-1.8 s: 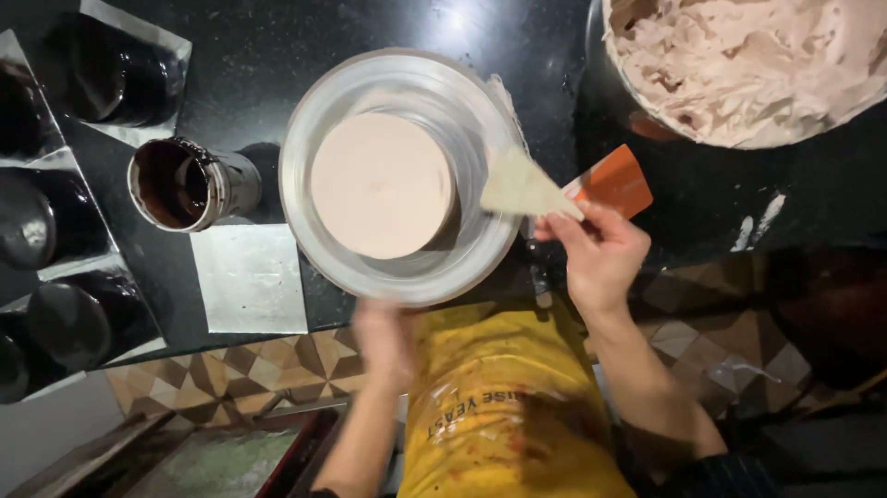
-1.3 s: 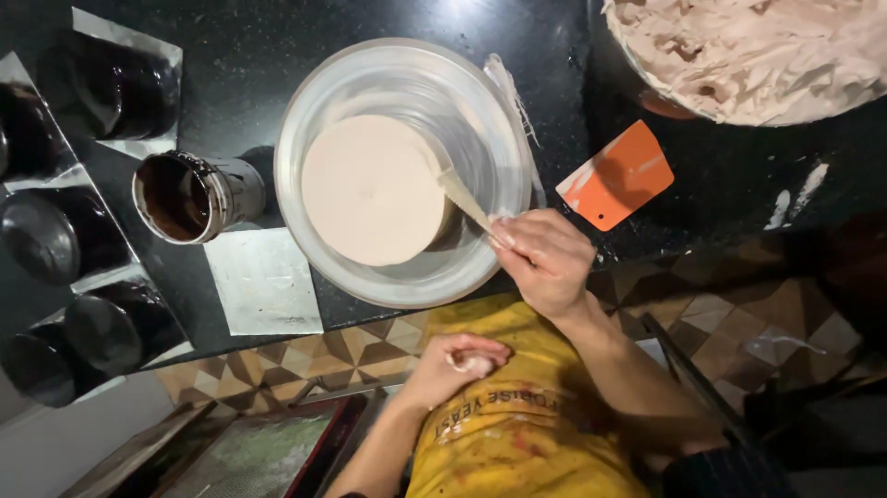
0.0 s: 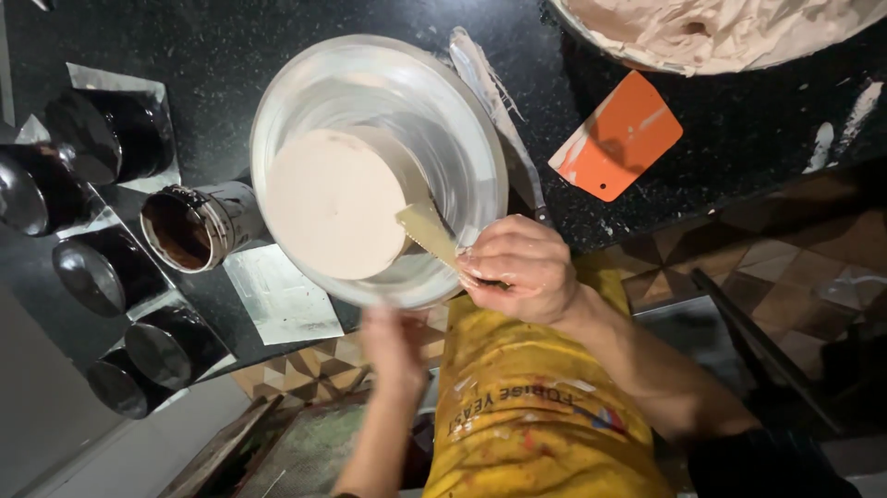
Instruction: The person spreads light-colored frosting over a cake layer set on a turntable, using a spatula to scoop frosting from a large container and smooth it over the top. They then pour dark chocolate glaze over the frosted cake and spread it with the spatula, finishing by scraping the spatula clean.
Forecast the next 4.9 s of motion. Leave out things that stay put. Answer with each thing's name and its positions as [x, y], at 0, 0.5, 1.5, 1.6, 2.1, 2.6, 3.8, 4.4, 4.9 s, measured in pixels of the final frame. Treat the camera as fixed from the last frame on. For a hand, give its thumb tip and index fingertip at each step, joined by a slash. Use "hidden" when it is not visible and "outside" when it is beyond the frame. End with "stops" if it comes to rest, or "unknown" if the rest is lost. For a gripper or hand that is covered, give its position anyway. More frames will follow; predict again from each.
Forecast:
round metal cake turntable: [378, 172] [373, 178] [382, 174] [386, 174] [379, 177] [391, 176] [376, 181] [339, 197] [339, 197]
round frosted cake: [345, 202] [340, 208] [347, 205] [356, 204] [345, 207] [360, 197] [356, 171] [301, 218] [301, 218]
cream triangular scraper: [428, 232] [421, 239] [429, 245] [433, 243] [424, 251] [496, 274] [774, 51] stops
long metal icing spatula: [516, 147] [516, 147] [516, 147] [516, 147] [516, 147] [516, 147] [516, 147] [652, 201] [361, 324]
dark stained wiping cloth: hidden hidden hidden hidden hidden hidden hidden [348, 338] [359, 305]
left hand: [413, 311]/[426, 310] [421, 309]/[443, 311] [452, 321]/[470, 327] [401, 298]/[431, 295] [424, 324]/[437, 334] [456, 317]/[472, 320] [366, 257]/[367, 237] [327, 349]/[324, 321] [336, 288]/[343, 288]
right hand: [466, 272]/[465, 260] [460, 285]/[455, 269] [460, 296]/[459, 277] [464, 292]/[461, 275] [460, 298]/[458, 284] [550, 281]/[545, 268] [729, 83]/[747, 79] [612, 264]/[629, 255] [417, 338]/[411, 327]

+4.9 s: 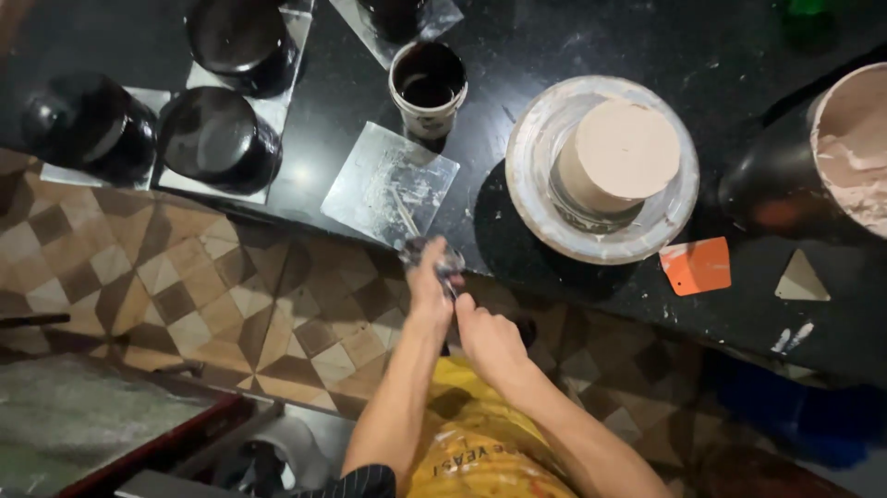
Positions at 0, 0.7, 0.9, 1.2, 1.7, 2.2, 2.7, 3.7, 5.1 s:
round metal cake turntable: [601, 170] [601, 170] [617, 187] [602, 189] [617, 199] [618, 196] [618, 194] [597, 215] [623, 207]
round frosted cake: [619, 156] [619, 156] [622, 176] [610, 183] [620, 204] [620, 205] [622, 202] [598, 213] [635, 219]
long metal icing spatula: [441, 274] [714, 310] [771, 278] [722, 262] [729, 243] [722, 239] [718, 240] [712, 315] [648, 269]
left hand: [437, 235]/[433, 241] [459, 147]/[453, 146] [506, 113]/[499, 128] [557, 318]/[567, 314] [685, 323]/[732, 297] [690, 321]/[730, 290] [683, 329]/[728, 295] [585, 380]/[598, 373] [581, 364]/[602, 342]
right hand: [473, 321]/[474, 309] [686, 352]/[683, 338] [740, 297]/[737, 277] [699, 276]/[706, 251] [693, 271]/[703, 246] [686, 272]/[698, 252] [686, 273]/[695, 255] [677, 369]/[695, 328] [621, 343]/[633, 292]

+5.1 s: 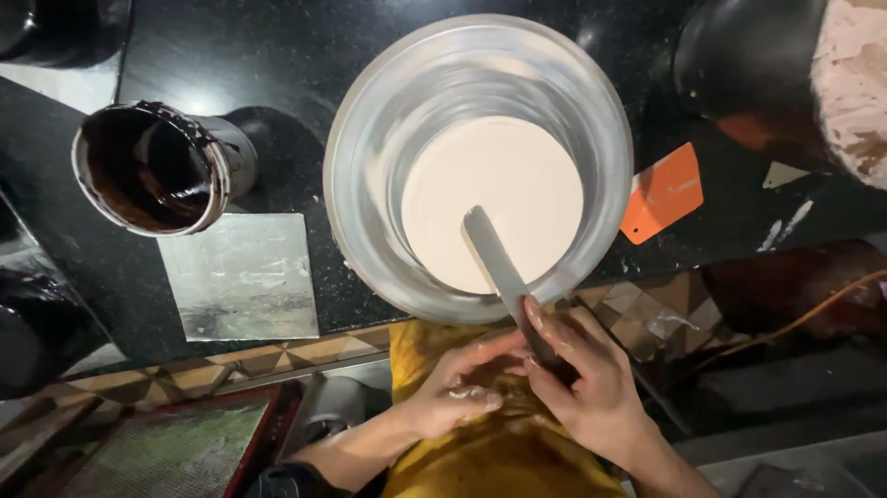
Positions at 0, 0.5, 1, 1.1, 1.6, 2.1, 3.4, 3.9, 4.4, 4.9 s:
round metal cake turntable: [478, 169] [463, 186] [468, 181] stops
round frosted cake: [492, 205] [467, 201] [467, 209] stops
long metal icing spatula: [521, 307] outside [597, 345] [539, 347] [415, 319] [603, 275] [700, 247] [689, 246] [681, 244] [673, 244]
dark stained wiping cloth: hidden hidden hidden hidden [349, 302] [359, 245] stops
white tub of chocolate glaze: [162, 167] [162, 167] [162, 167] [162, 167] [162, 167] [112, 158] hidden hidden hidden outside
left hand: [497, 402]/[523, 337] [378, 270]/[392, 252] [406, 196]/[385, 166] [376, 217]/[358, 195] [327, 267]/[332, 266] [166, 164]/[175, 164] [425, 238]/[364, 212] [432, 272]/[364, 233] [376, 231]/[287, 184] [102, 35]/[150, 26]
right hand: [534, 365]/[528, 302] [807, 187]/outside [615, 360]/[605, 334] [568, 359]/[565, 353] [465, 334]/[461, 319] [603, 311]/[601, 314] [678, 284]/[672, 289] [671, 282]/[665, 288] [662, 282]/[657, 286] [659, 281]/[653, 286]

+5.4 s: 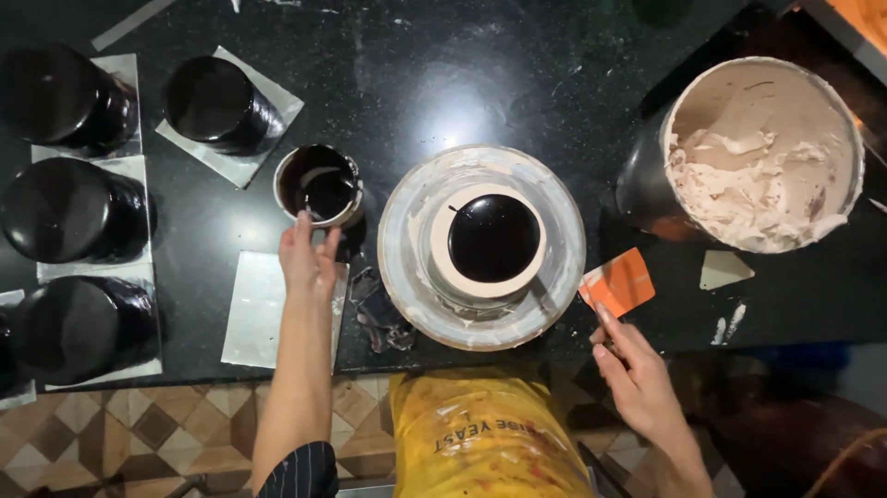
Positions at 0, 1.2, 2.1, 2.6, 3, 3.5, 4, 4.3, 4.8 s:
round metal cake turntable: [481, 248] [480, 248] [480, 246] [480, 245] [480, 245] [477, 246] [477, 245] [479, 243] [461, 231]
round frosted cake: [489, 241] [489, 245] [487, 243] [488, 244] [487, 242] [484, 243] [485, 242] [487, 239] [463, 221]
long metal icing spatula: [599, 315] [552, 303] [544, 304] [544, 306] [541, 308] [539, 309] [537, 310] [536, 312] [587, 320]
left hand: [300, 215]/[302, 223] [450, 352]/[457, 356] [441, 344]/[449, 348] [428, 333]/[435, 337] [428, 334]/[437, 339] [452, 353]/[459, 361] [461, 362]/[468, 364] [459, 356]/[466, 362] [432, 307]/[445, 310]
right hand: [600, 351]/[600, 310] [569, 339]/[563, 306] [563, 342]/[555, 308] [564, 342]/[556, 310] [562, 345]/[554, 312] [560, 345]/[553, 310] [559, 346]/[551, 310] [554, 350]/[546, 316] [605, 353]/[579, 326]

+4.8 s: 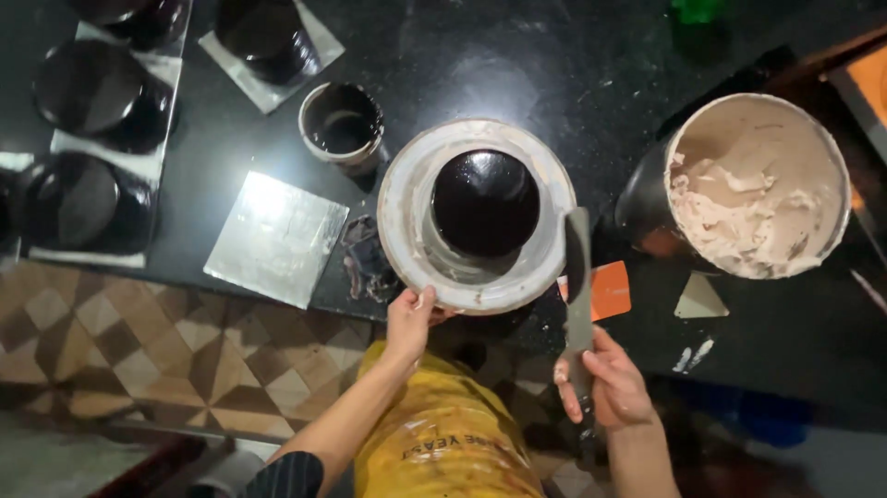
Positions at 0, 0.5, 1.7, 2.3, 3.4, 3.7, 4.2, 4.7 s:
round metal cake turntable: [477, 217] [482, 221] [494, 217] stops
round frosted cake: [485, 203] [500, 207] [515, 203] stops
long metal icing spatula: [579, 321] [540, 228] [498, 201] [501, 209] stops
left hand: [430, 288]/[441, 294] [433, 281]/[441, 276] [446, 291]/[455, 286] [425, 270]/[429, 264] [420, 265]/[425, 259] [431, 272]/[435, 269] [415, 262]/[419, 255] [428, 278]/[433, 273]
right hand: [591, 354]/[571, 326] [592, 264]/[565, 229] [460, 253]/[469, 234] [466, 255]/[476, 234] stops

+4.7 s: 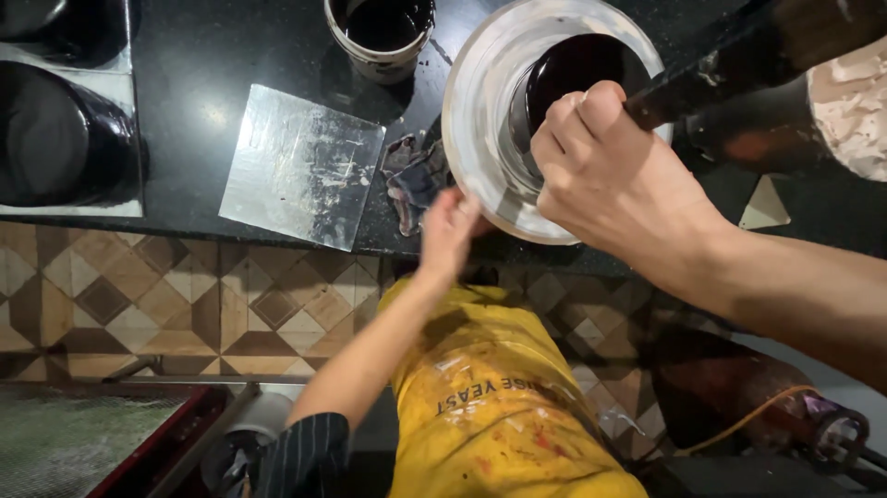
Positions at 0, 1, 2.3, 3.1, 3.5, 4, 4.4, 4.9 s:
round metal cake turntable: [557, 119] [558, 121] [551, 123] [547, 114] [546, 114] [561, 99] [561, 102] [545, 102]
round frosted cake: [582, 100] [583, 103] [574, 104] [571, 98] [564, 100] [568, 79] [570, 86] [557, 86]
long metal icing spatula: [646, 107] [649, 111] [642, 115] [646, 112] [731, 238] outside [694, 279] [687, 195]
left hand: [473, 196]/[475, 190] [463, 180]/[466, 175] [473, 202]/[471, 196] [441, 176]/[452, 178] [455, 179]/[463, 186] [459, 161]/[479, 172] [445, 138]/[460, 141] [452, 144]/[446, 133]
right hand: [592, 166]/[606, 139] [593, 172]/[603, 143] [596, 173]/[606, 152] [596, 171]/[604, 144] [764, 260]/[737, 236] [814, 208]/[882, 173] [679, 311]/[685, 286] [689, 216]/[692, 212]

